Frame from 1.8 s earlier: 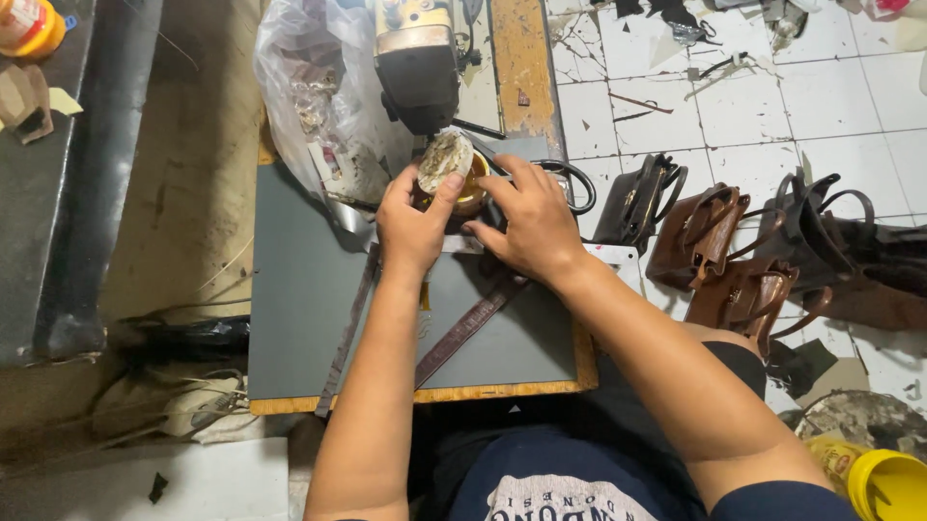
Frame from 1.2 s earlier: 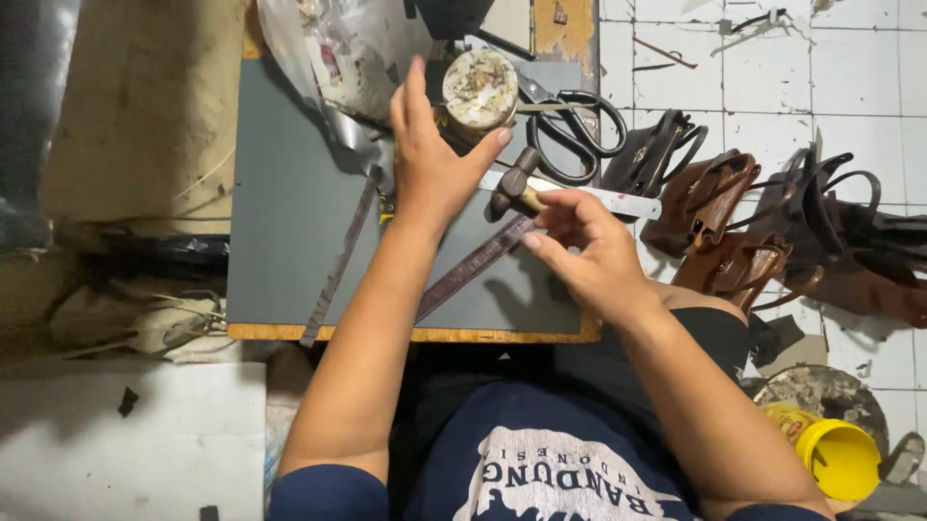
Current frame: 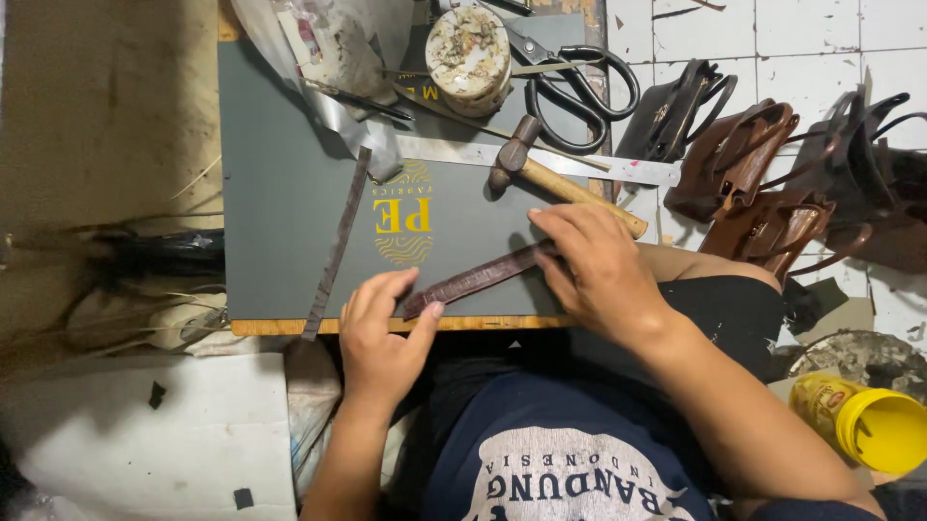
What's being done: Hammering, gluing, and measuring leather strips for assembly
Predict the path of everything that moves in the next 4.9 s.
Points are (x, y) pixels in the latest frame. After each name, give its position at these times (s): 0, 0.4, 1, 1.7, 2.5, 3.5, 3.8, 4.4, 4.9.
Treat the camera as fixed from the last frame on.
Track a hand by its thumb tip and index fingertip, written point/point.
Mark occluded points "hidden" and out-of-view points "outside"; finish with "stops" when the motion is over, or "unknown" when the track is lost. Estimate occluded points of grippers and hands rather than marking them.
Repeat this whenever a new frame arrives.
left hand: (440, 307)/(416, 273) (445, 320)/(436, 297) (441, 312)/(436, 296) (439, 311)/(435, 294) (443, 315)/(439, 303) (436, 316)/(432, 305) (433, 315)/(428, 305) (423, 303)/(400, 281) (491, 129)/(439, 50)
right hand: (538, 253)/(529, 215) (572, 313)/(583, 233) (540, 317)/(538, 254) (565, 295)/(571, 241) (540, 280)/(571, 233) (546, 285)/(582, 237) (542, 284)/(607, 225) (616, 266)/(627, 238) (561, 242)/(589, 198)

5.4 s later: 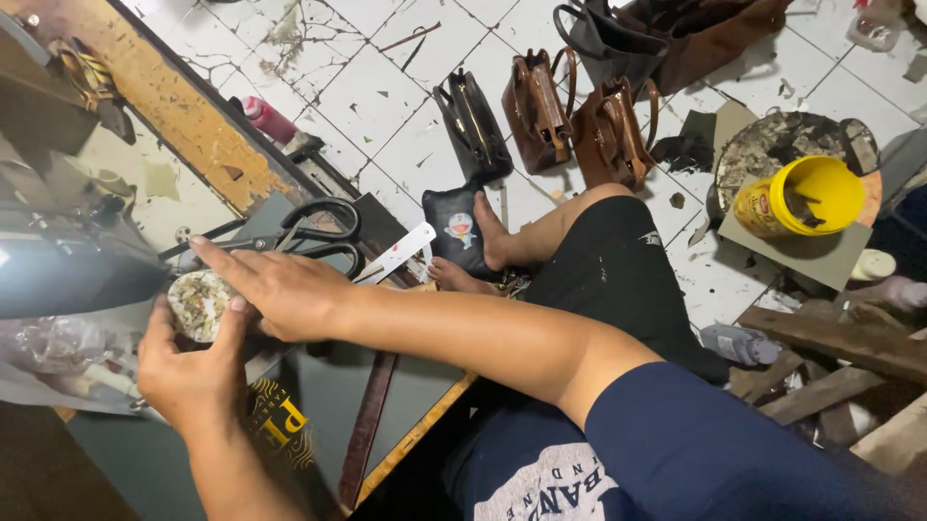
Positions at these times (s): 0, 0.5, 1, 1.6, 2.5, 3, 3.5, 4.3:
stained white glue jar lid: (201, 305) (172, 306) (176, 303) (187, 306) (205, 296) (194, 305) stops
left hand: (237, 302)/(160, 296) (168, 313)/(184, 312) (182, 295)/(163, 284) (202, 303)/(191, 296) (246, 298)/(163, 297) (249, 414)/(171, 410) (346, 473)/(339, 461) (343, 472)/(339, 460)
right hand: (260, 310)/(198, 242) (256, 332)/(213, 291) (258, 330)/(212, 299) (264, 337)/(234, 296) (293, 303)/(268, 255) (368, 346)/(340, 285) (406, 414)/(372, 336) (389, 451)/(359, 389)

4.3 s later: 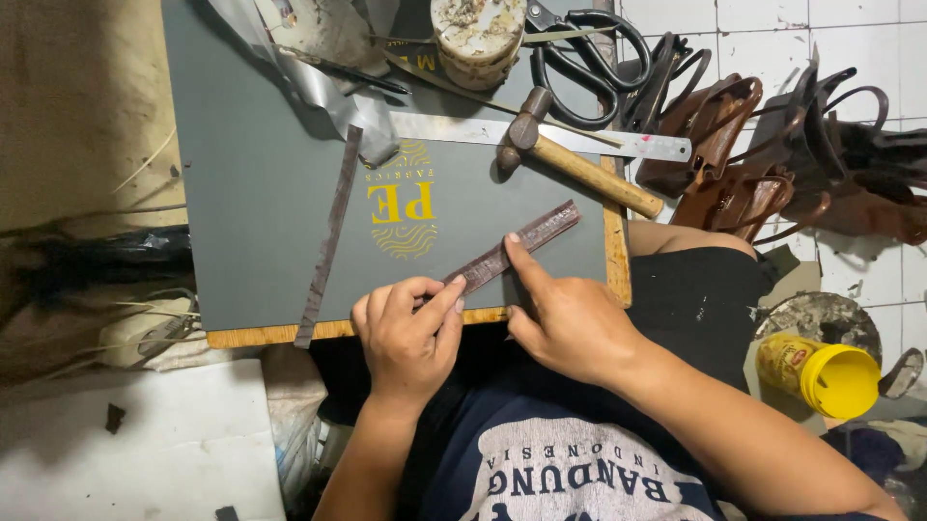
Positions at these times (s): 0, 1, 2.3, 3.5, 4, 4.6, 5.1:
wide dark brown leather strip: (500, 258) (494, 261) (500, 263) (492, 267) (455, 263) (512, 274) (496, 278)
left hand: (454, 301)/(461, 287) (456, 301)/(463, 288) (457, 302)/(464, 291) (459, 310)/(451, 304) (442, 294)/(444, 284) (480, 280)/(469, 260) (445, 230)/(437, 247)
right hand: (511, 317)/(509, 241) (508, 296)/(499, 253) (545, 273)/(573, 216) (577, 266)/(585, 229) (530, 322)/(530, 283) (567, 268)/(573, 228) (557, 267)/(566, 224)

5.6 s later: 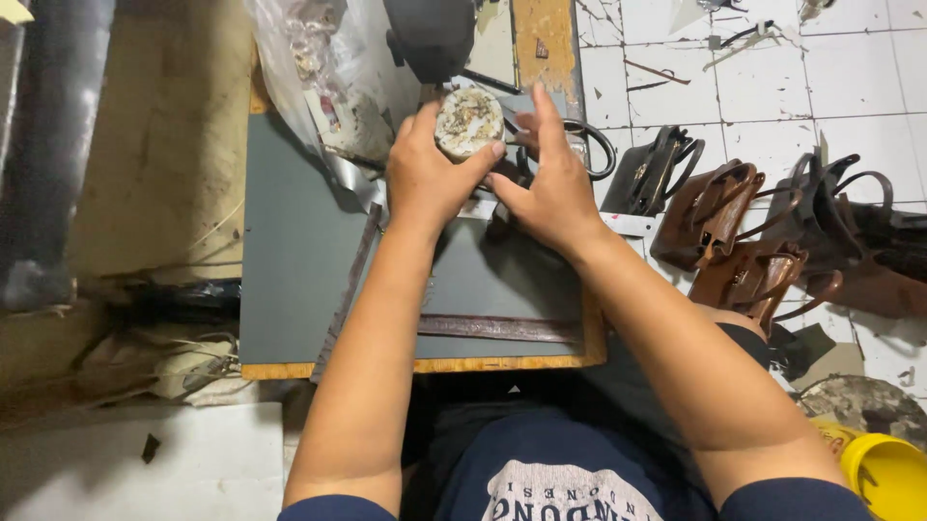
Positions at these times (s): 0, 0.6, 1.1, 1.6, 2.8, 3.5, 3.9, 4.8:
wide dark brown leather strip: (495, 329) (495, 329) (495, 329) (495, 329) (495, 329) (480, 323) (486, 290) (495, 295)
stained white glue jar lid: (468, 123) (451, 109) (452, 118) (454, 121) (467, 126) stops
left hand: (498, 148)/(445, 103) (471, 111)/(440, 106) (463, 119)/(435, 111) (470, 121)/(438, 106) (477, 180)/(392, 109) (410, 348)/(401, 308) (441, 361)/(428, 330) (444, 362)/(445, 337)
right hand: (492, 177)/(538, 87) (468, 180)/(472, 129) (461, 183)/(474, 133) (463, 177)/(475, 131) (542, 330)/(549, 288) (573, 323)/(549, 296) (579, 258)/(570, 222) (476, 412)/(455, 361)

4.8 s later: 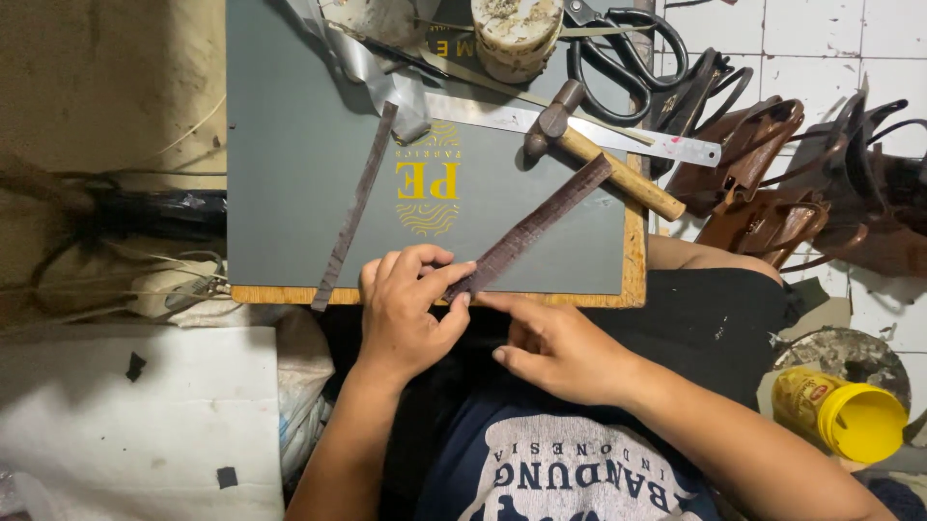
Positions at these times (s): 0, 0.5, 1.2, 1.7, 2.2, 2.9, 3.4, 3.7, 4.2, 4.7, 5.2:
wide dark brown leather strip: (529, 227) (524, 222) (523, 219) (521, 222) (503, 216) (459, 213) (462, 225) stops
left hand: (467, 299)/(471, 271) (463, 301)/(471, 257) (466, 289)/(476, 238) (469, 301)/(494, 254) (452, 281)/(473, 247) (426, 258)/(422, 238) (389, 256)/(409, 233) (386, 251)/(374, 230) (625, 474)/(565, 252) outside/(698, 373) (687, 518)/(676, 329)
right hand: (500, 354)/(478, 299) (482, 337)/(460, 275) (501, 331)/(490, 261) (512, 339)/(494, 281) (511, 378)/(498, 357) (647, 284)/(602, 273) (643, 289)/(609, 280) (638, 290)/(609, 286) (653, 507)/(577, 362) outside/(764, 341) (782, 489)/(744, 327)

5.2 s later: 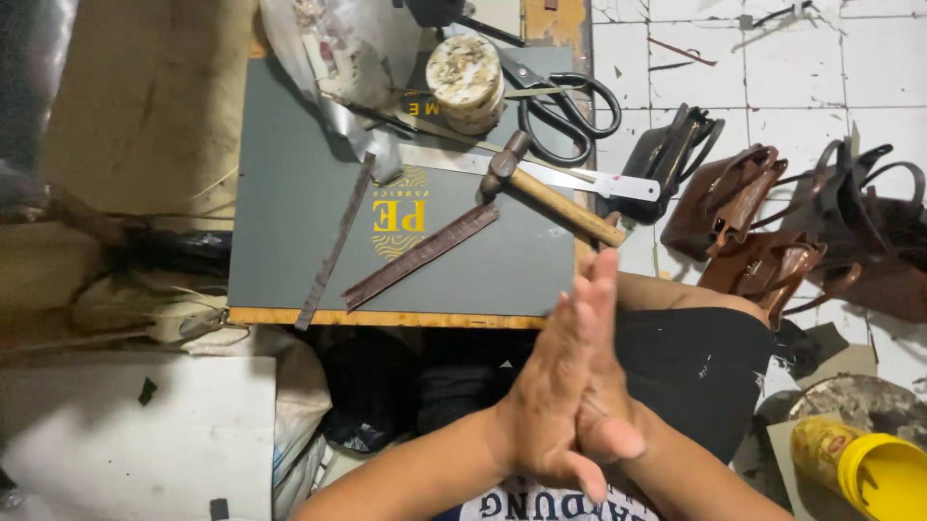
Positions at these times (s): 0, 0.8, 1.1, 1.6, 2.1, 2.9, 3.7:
left hand: (586, 498)/(576, 326) (524, 485)/(577, 359) (427, 415)/(435, 267) (289, 306)/(346, 324) (360, 377)/(345, 228) (487, 308)/(477, 330) (514, 474)/(487, 318)
right hand: (643, 454)/(592, 306) (643, 354)/(628, 212) (444, 428)/(419, 280) (472, 303)/(495, 330) (546, 357)/(470, 240) (561, 376)/(460, 298) (544, 420)/(485, 248)

